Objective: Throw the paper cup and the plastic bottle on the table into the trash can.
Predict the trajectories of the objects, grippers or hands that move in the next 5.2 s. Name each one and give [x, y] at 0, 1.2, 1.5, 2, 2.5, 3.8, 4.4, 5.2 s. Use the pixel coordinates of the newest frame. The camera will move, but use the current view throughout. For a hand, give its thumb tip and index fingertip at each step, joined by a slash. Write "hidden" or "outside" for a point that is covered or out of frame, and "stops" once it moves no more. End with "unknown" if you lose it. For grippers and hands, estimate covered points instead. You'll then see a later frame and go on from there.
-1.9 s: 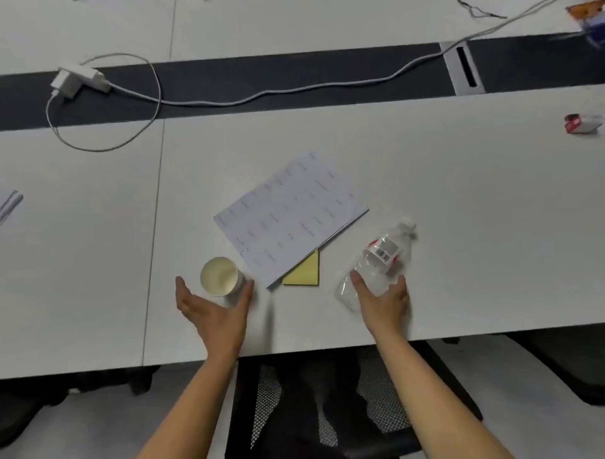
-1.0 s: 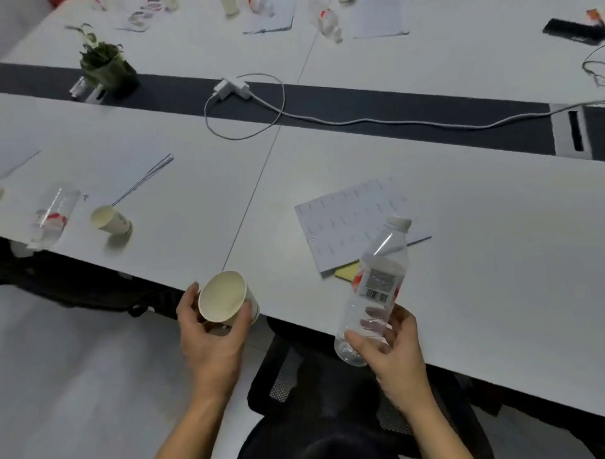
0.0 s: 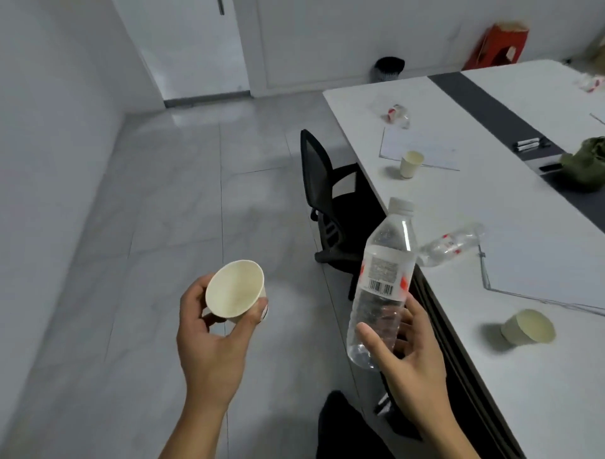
paper cup: [237, 291] [231, 22] [262, 0] outside outside [383, 53] [383, 66] [383, 66]
clear plastic bottle with red and white label: [382, 284] [280, 34] [303, 14] outside outside [395, 49] [389, 54] [389, 54]
left hand: [268, 308]/[224, 279] [236, 21]/[228, 14] [266, 0]/outside outside outside [386, 49]/[382, 48] [386, 41]/[385, 45] outside
right hand: [362, 335]/[391, 289] [266, 44]/[284, 42] [291, 22]/[307, 21] outside outside [394, 49]/[397, 56] [400, 46]/[399, 52] outside

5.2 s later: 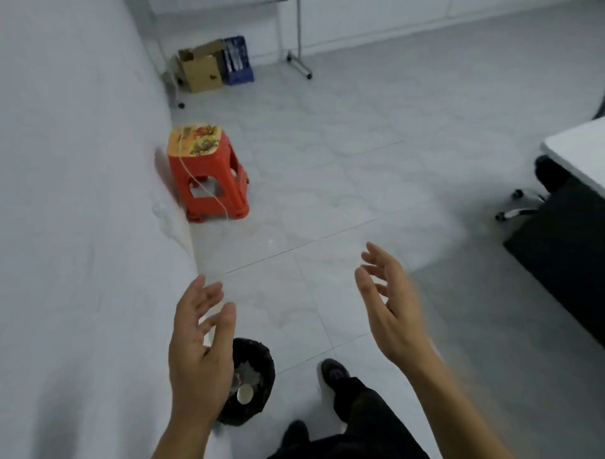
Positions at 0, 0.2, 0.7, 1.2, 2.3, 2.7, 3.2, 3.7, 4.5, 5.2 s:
left hand: [228, 304]/[209, 274] [297, 324]/[290, 294] outside unknown
right hand: [365, 273]/[367, 244] [471, 399]/[483, 364] unknown

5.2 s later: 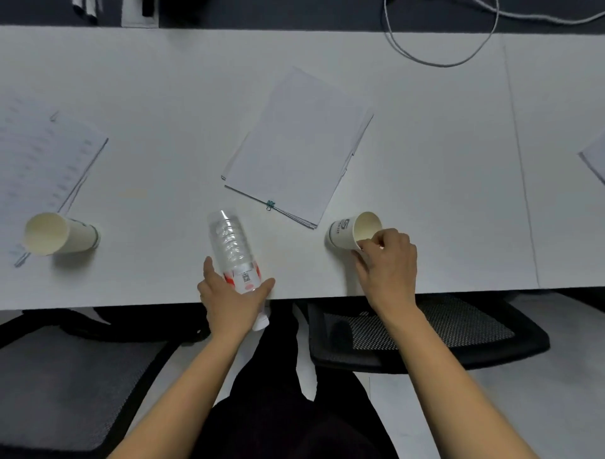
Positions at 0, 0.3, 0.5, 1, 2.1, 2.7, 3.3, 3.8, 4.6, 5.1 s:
paper cup: [355, 232] [345, 248] [347, 258] [363, 325] outside outside outside outside outside outside
clear plastic bottle with red and white label: [237, 263] [238, 266] [233, 259] [174, 399] outside outside outside outside outside outside
left hand: [273, 279]/[208, 258] [268, 294]/[224, 290] [260, 283]/[221, 282] [241, 455]/[158, 448] unknown
right hand: [359, 256]/[365, 250] [336, 269]/[344, 271] [342, 282]/[356, 269] [353, 384]/[383, 307] outside outside outside outside outside outside

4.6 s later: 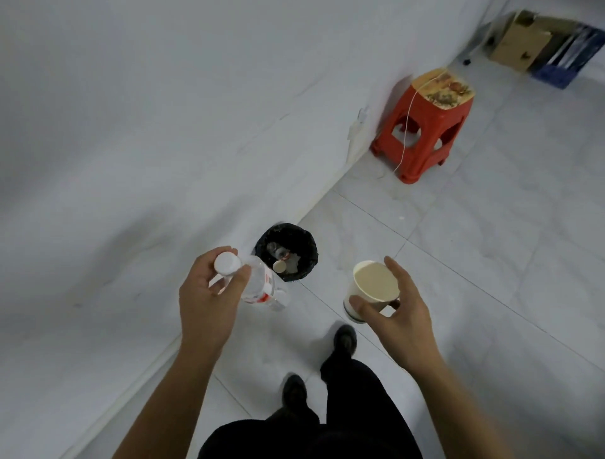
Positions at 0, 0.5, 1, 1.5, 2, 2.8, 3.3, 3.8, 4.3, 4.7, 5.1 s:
paper cup: [372, 290] [333, 212] [289, 249] hidden hidden hidden hidden hidden hidden hidden hidden
clear plastic bottle with red and white label: [255, 282] [274, 224] [259, 241] [267, 242] [295, 245] [291, 255] stops
left hand: [244, 270]/[235, 251] [271, 200]/[263, 196] [260, 228]/[254, 226] [265, 232]/[261, 228] [292, 230]/[285, 229] [318, 100]/[315, 99] [323, 171]/[336, 165] outside unknown
right hand: [354, 300]/[384, 259] [324, 211]/[340, 197] [285, 256]/[291, 244] [293, 254]/[296, 243] [311, 258]/[316, 250] [409, 124]/[412, 118] [391, 302]/[409, 297] outside unknown

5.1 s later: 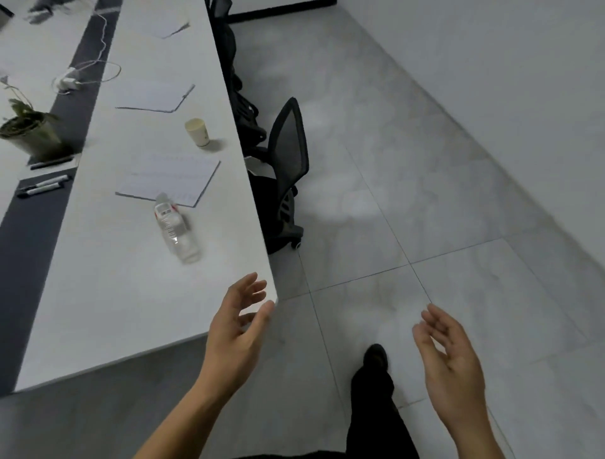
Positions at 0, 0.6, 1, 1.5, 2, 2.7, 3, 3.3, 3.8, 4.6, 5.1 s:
paper cup: [198, 133] [198, 133] [198, 133] [196, 129] [214, 85] [232, 149] [264, 333] outside hidden hidden hidden
clear plastic bottle with red and white label: [176, 229] [176, 229] [171, 213] [185, 242] [158, 167] [309, 303] outside outside hidden hidden hidden
left hand: [271, 301]/[260, 275] [229, 192]/[209, 185] [172, 177]/[154, 184] [179, 204]/[159, 219] [160, 118]/[138, 137] [296, 224]/[292, 269] outside unknown
right hand: [419, 326]/[426, 304] [300, 141]/[294, 130] [221, 121]/[219, 111] [187, 136]/[200, 118] [210, 91]/[204, 77] [251, 156]/[212, 147] [299, 339]/[239, 348] outside unknown

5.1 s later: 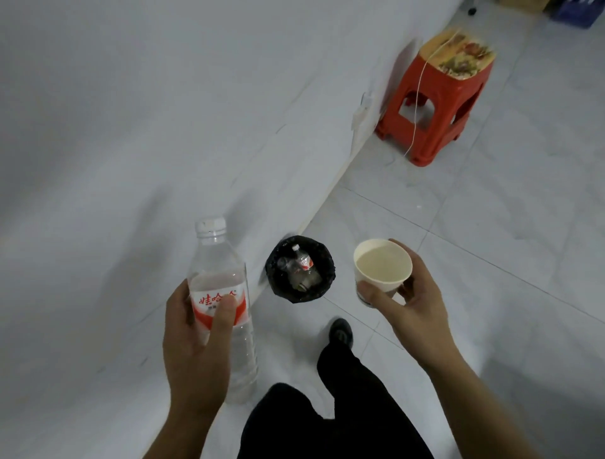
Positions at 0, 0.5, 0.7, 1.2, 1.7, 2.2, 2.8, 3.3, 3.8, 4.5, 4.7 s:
paper cup: [382, 270] [328, 252] [321, 264] [312, 264] [310, 267] [310, 267] [310, 267] hidden hidden hidden hidden
clear plastic bottle with red and white label: [222, 308] [273, 253] [281, 256] [284, 276] [284, 278] [284, 278] [284, 278] hidden hidden hidden hidden
left hand: [221, 305]/[203, 276] [283, 251]/[265, 247] [288, 258]/[274, 255] [291, 282]/[279, 276] [271, 260]/[268, 252] [242, 146]/[233, 120] [301, 182]/[310, 140] outside unknown
right hand: [361, 290]/[383, 246] [319, 259]/[334, 245] [313, 267]/[329, 260] [311, 272]/[321, 254] [328, 266]/[338, 257] [409, 165]/[423, 141] [472, 353]/[527, 337] unknown

